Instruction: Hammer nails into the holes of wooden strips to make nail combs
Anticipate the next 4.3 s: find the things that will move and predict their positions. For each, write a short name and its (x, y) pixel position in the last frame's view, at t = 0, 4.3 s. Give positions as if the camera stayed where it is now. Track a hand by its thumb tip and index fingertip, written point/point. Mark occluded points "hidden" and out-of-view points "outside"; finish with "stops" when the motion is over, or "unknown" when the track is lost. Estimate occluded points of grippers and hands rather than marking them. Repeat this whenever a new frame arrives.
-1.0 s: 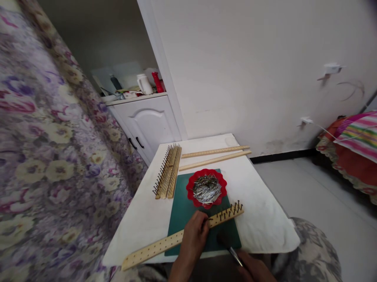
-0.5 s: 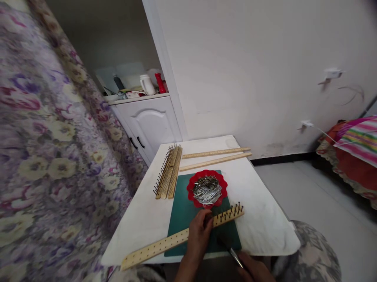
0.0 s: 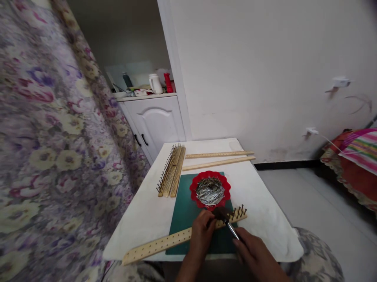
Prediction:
claw hammer: (230, 226) (240, 239)
right hand: (233, 239)/(231, 244) (243, 254)/(239, 258)

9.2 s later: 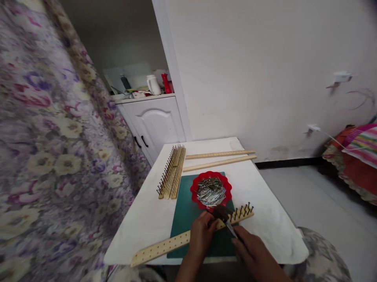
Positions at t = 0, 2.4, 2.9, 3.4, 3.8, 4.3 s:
claw hammer: (229, 226) hidden (238, 255) (240, 257) stops
metal nail: hidden hidden (210, 225) (216, 227) (218, 223) (220, 222)
left hand: (215, 222)/(215, 227) (206, 182)/(209, 182) (205, 228)/(206, 230) (213, 231)/(217, 235) (216, 229)/(220, 232) (222, 224)/(224, 225)

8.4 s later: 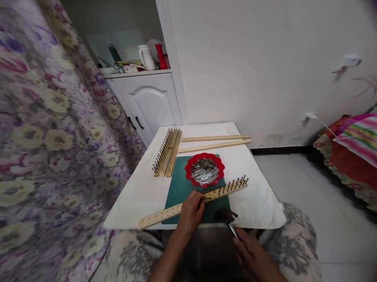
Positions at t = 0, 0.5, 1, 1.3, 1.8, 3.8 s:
claw hammer: (230, 226) (231, 226) (233, 223) (228, 199) (223, 201) hidden
metal nail: (207, 199) (211, 194) (214, 193) (214, 194) (212, 195) hidden
left hand: (203, 200)/(207, 201) (208, 199)/(212, 202) (213, 197)/(215, 198) (213, 197)/(214, 200) (213, 198)/(214, 201) (200, 175)/(200, 176)
right hand: (234, 237)/(229, 242) (235, 238)/(231, 244) (236, 234)/(236, 244) (232, 211)/(231, 218) (228, 210)/(227, 217) unknown

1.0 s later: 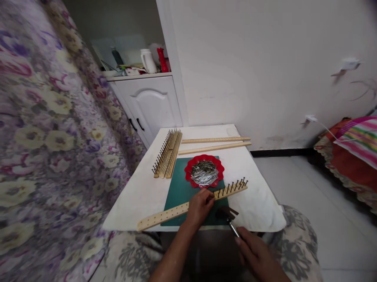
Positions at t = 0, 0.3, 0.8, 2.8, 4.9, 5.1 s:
claw hammer: (232, 225) (227, 201) (222, 202) hidden (228, 225) (228, 225)
metal nail: hidden hidden hidden (200, 175) (208, 194) (209, 194)
left hand: (212, 199)/(214, 200) (212, 199)/(213, 202) (212, 200)/(213, 202) (199, 177)/(199, 178) (207, 197)/(209, 198) (208, 195)/(210, 197)
right hand: (235, 236)/(235, 247) (230, 213)/(230, 220) (226, 212)/(226, 219) unknown

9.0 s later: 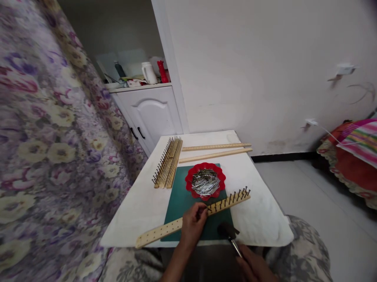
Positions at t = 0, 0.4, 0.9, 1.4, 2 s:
claw hammer: (233, 243) (233, 242) (233, 243) (228, 231) (222, 216)

